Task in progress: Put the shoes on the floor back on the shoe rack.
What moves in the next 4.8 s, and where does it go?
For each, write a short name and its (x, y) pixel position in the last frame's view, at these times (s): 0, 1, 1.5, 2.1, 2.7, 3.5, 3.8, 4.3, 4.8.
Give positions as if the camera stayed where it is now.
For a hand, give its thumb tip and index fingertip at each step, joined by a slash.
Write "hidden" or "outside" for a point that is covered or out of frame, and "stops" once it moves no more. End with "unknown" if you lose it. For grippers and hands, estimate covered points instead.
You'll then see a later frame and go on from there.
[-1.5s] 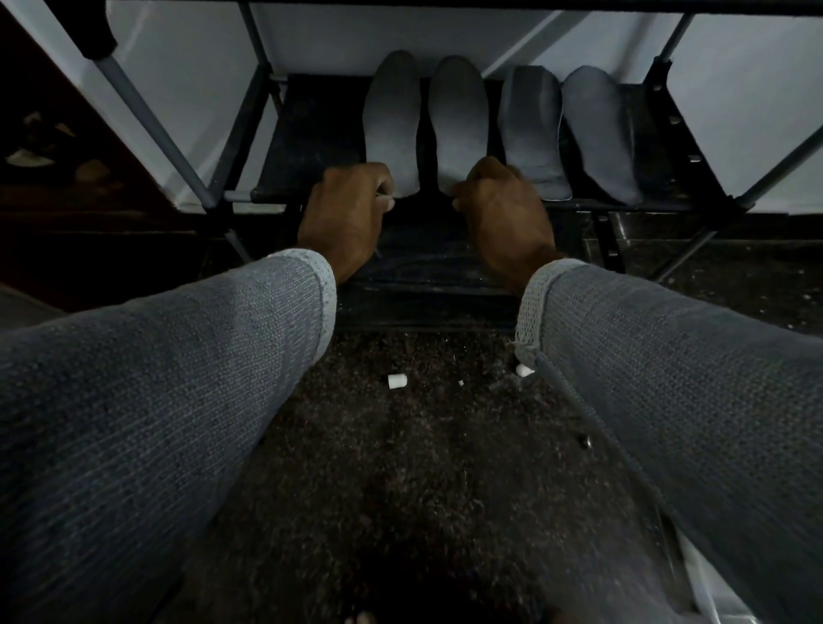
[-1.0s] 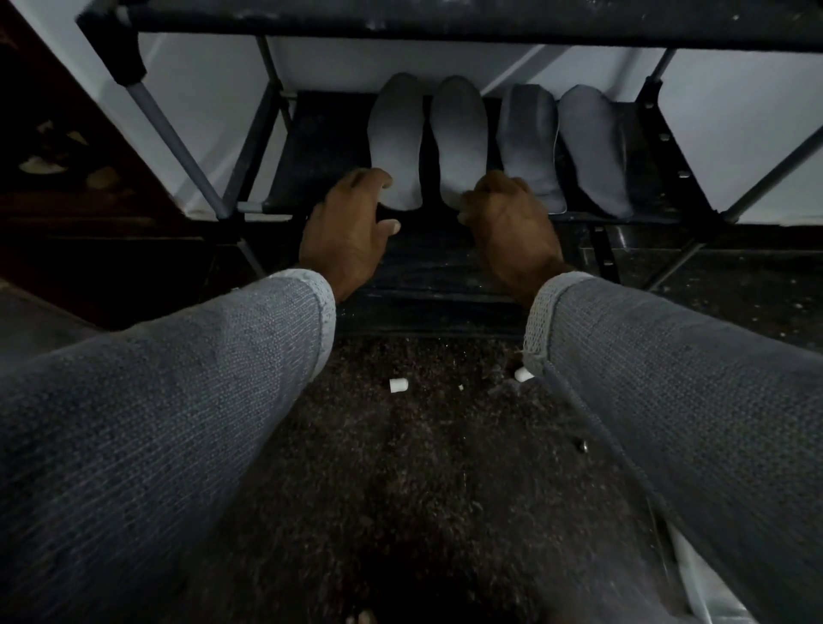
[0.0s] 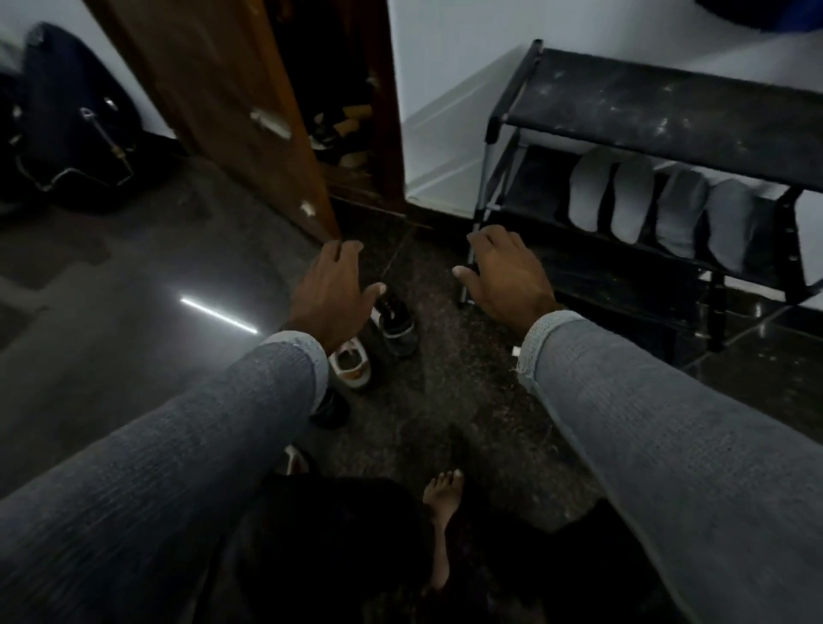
black sneaker with white stripes: (395, 322) (395, 322) (395, 322) (392, 321) (406, 367) (399, 368) stops
black sneaker with white stripes: (329, 408) (329, 408) (329, 408) (329, 408) (329, 408) (329, 408) (262, 357) (299, 309) (417, 322)
left hand: (383, 282)/(360, 246) (337, 377)/(321, 355) (346, 389)/(332, 371) (354, 392)/(342, 367) (353, 400)/(341, 382) (307, 414)/(296, 409) (305, 412)/(294, 401) (321, 388)/(307, 365) (408, 382)/(398, 361)
right hand: (457, 266)/(472, 233) (387, 347)/(393, 324) (386, 347)/(388, 328) (395, 350)/(394, 342) (408, 400)/(408, 390) (319, 410)/(315, 401) (306, 395)/(307, 393) (327, 310)/(325, 310) (441, 331)/(440, 330)

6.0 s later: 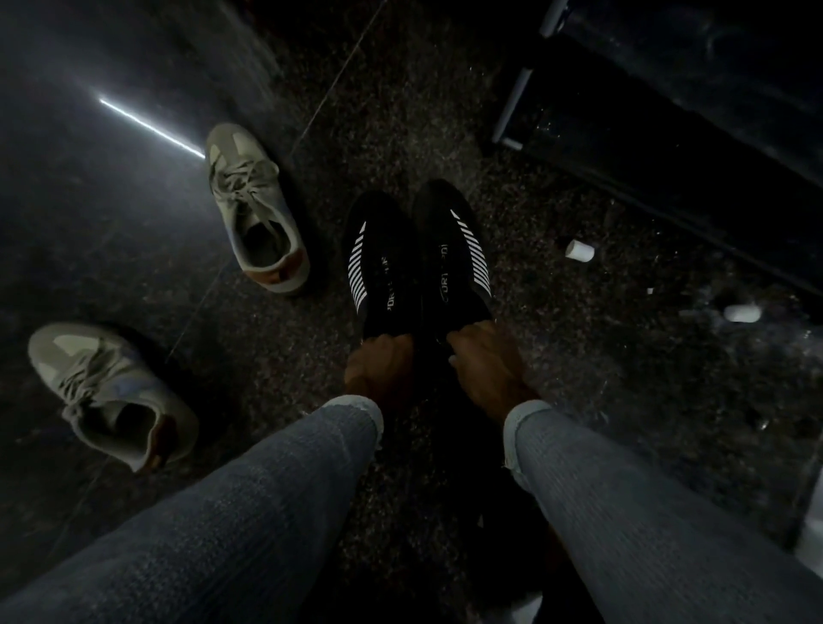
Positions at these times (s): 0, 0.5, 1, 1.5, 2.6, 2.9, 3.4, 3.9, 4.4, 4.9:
black sneaker with white stripes: (383, 277) (373, 261) outside hidden hidden hidden hidden hidden hidden hidden
black sneaker with white stripes: (455, 264) (457, 258) (512, 14) hidden hidden hidden hidden hidden hidden hidden
left hand: (400, 360)/(398, 352) (378, 333)/(379, 327) (228, 153)/(257, 146) unknown
right hand: (460, 353)/(460, 354) (464, 330)/(457, 331) outside unknown

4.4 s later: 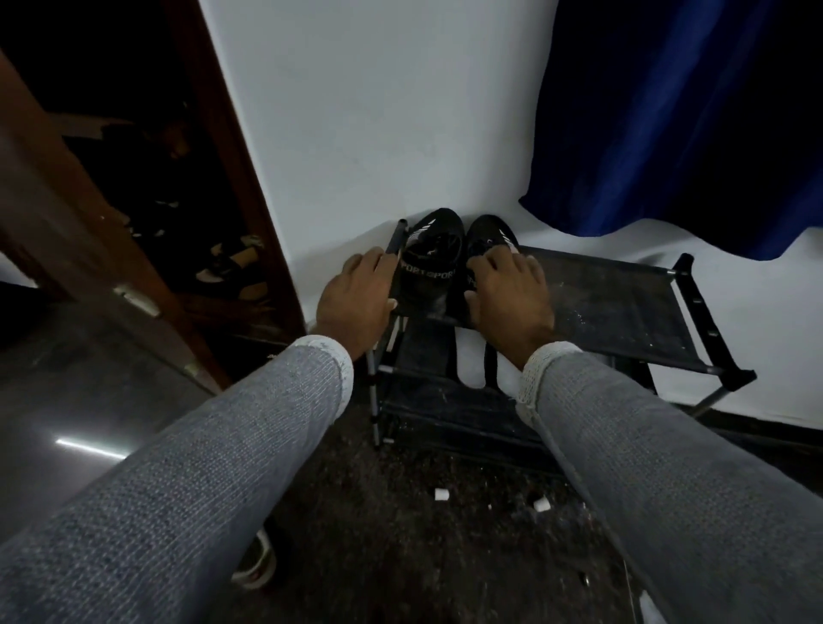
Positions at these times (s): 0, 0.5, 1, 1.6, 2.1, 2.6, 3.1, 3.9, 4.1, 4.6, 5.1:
beige lace-up sneaker: (253, 561) (253, 561) (253, 561) (253, 561) (229, 533) (269, 565) stops
beige lace-up sneaker: outside outside outside outside outside outside outside outside outside (170, 618) (275, 506)
left hand: (391, 302)/(392, 259) (277, 465)/(266, 408) outside/(118, 583) outside/(194, 620) outside outside outside outside outside outside (292, 600)/(277, 567)
right hand: (468, 291)/(472, 263) (328, 425)/(326, 390) (193, 563)/(190, 531) (223, 602)/(222, 576) (246, 593)/(235, 567) (295, 615)/(294, 605) outside outside outside outside (305, 549)/(307, 544)

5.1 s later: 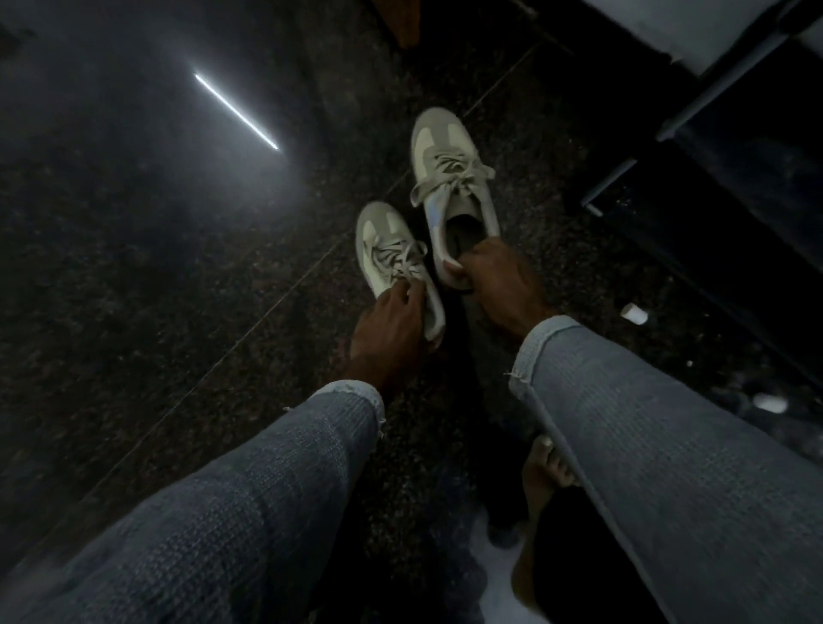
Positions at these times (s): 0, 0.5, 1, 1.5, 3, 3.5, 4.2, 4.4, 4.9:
beige lace-up sneaker: (396, 268) (398, 269) (401, 287) (408, 279) hidden hidden hidden hidden hidden
beige lace-up sneaker: (454, 196) (486, 268) (480, 274) (479, 278) hidden hidden hidden hidden hidden
left hand: (429, 328)/(419, 281) (440, 365)/(433, 322) (419, 374)/(418, 345) (426, 351)/(422, 336) unknown
right hand: (466, 280)/(466, 275) (506, 331)/(499, 332) (473, 359)/(472, 333) (482, 343)/(478, 339) unknown

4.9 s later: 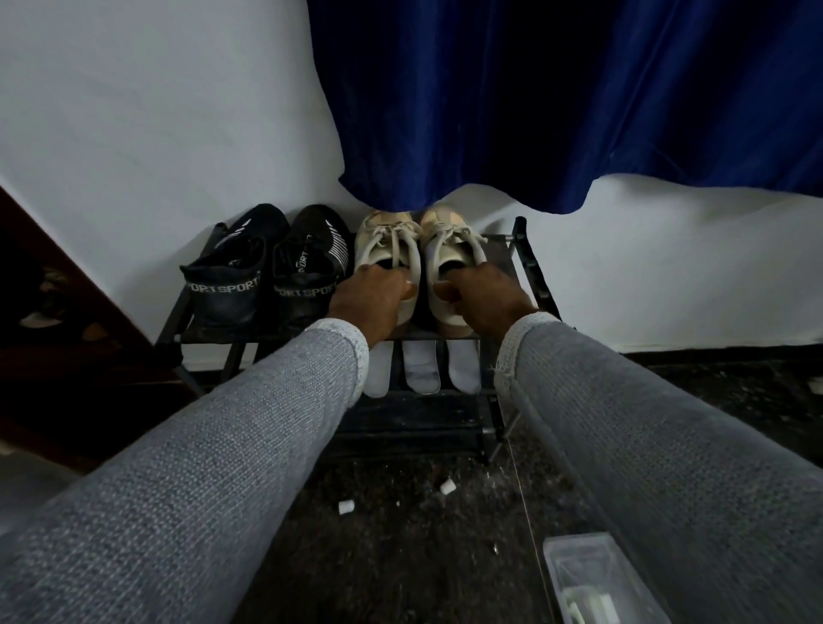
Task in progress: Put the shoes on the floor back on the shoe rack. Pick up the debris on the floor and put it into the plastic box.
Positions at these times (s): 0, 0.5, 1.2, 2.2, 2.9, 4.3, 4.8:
beige lace-up sneaker: (387, 261) (386, 262) (383, 294) (383, 294) hidden hidden hidden
beige lace-up sneaker: (453, 262) (452, 261) (457, 287) (457, 287) hidden hidden hidden
small white debris piece: (447, 486) (447, 486) (447, 486) (447, 486) (447, 486) (458, 511) (539, 531)
left hand: (406, 291)/(401, 287) (394, 313)/(397, 274) (370, 444)/(351, 353) (452, 604)/(441, 506) (464, 563)/(460, 510) (452, 513)/(456, 508) (540, 535)/(537, 526)
right hand: (449, 291)/(450, 286) (454, 309)/(449, 273) (484, 407)/(483, 321) (562, 578)/(574, 489) (508, 565)/(511, 531) (498, 551)/(493, 544) (577, 543)/(570, 532)

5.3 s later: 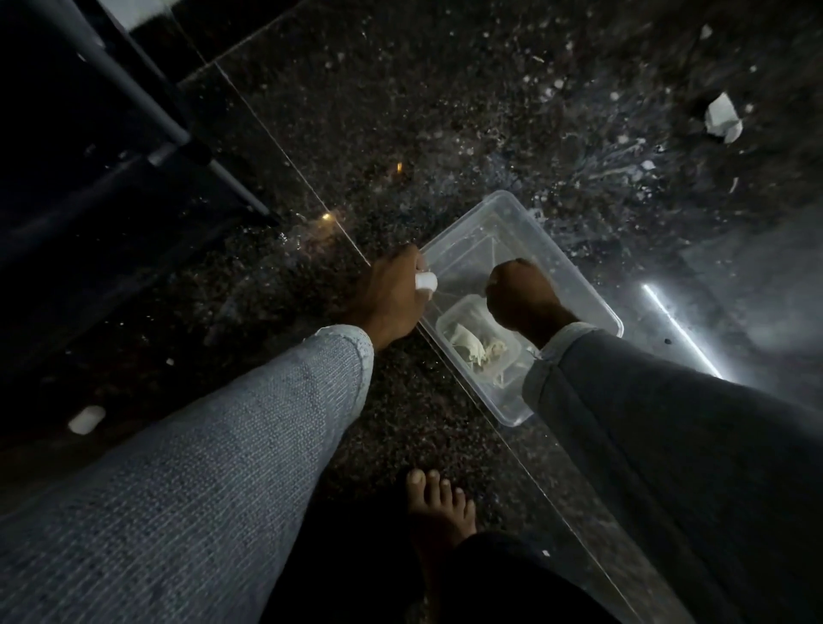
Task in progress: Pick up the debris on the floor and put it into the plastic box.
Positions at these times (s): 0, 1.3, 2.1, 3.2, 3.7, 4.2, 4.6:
small white debris piece: (426, 280) (494, 258) (489, 268) stops
small white debris piece: (86, 419) (86, 419) (86, 419) (88, 411) (127, 379) (174, 339) (358, 285)
left hand: (429, 288)/(423, 267) (415, 295)/(414, 259) (289, 327)/(282, 297) (97, 439)/(85, 407) unknown
right hand: (489, 285)/(495, 287) (499, 263)/(485, 251) (360, 279)/(360, 265) (126, 426)/(122, 401) (109, 417)/(124, 390) (164, 344)/(172, 338) (348, 291)/(345, 284)

